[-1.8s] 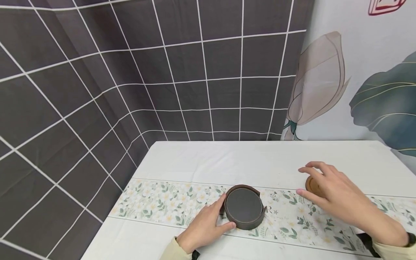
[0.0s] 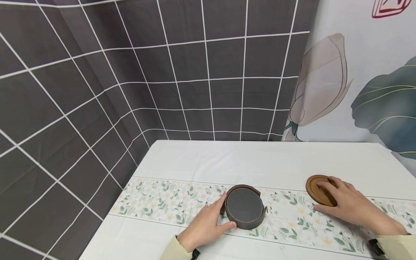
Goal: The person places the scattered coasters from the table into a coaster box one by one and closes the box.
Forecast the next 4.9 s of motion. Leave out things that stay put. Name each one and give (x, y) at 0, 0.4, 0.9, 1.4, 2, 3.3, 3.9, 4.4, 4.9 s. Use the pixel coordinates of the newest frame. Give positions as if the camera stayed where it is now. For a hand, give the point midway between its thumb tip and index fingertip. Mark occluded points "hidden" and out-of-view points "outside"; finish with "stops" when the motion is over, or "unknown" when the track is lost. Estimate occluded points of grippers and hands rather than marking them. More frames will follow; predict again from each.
round wooden coaster: (323, 190) (323, 190) (323, 190) (323, 191) (323, 192) (315, 184) (307, 184) (300, 185) (289, 186)
right hand: (320, 195) (320, 194) (323, 198) (324, 193) (323, 193) (315, 187) (307, 188) (300, 188) (289, 190)

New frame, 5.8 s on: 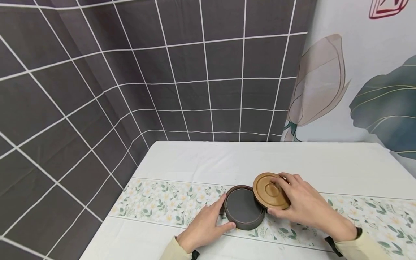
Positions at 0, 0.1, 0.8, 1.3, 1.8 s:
round wooden coaster: (272, 191) (271, 192) (255, 195) (246, 201) (246, 204)
right hand: (273, 195) (271, 196) (255, 200) (246, 205) (245, 208)

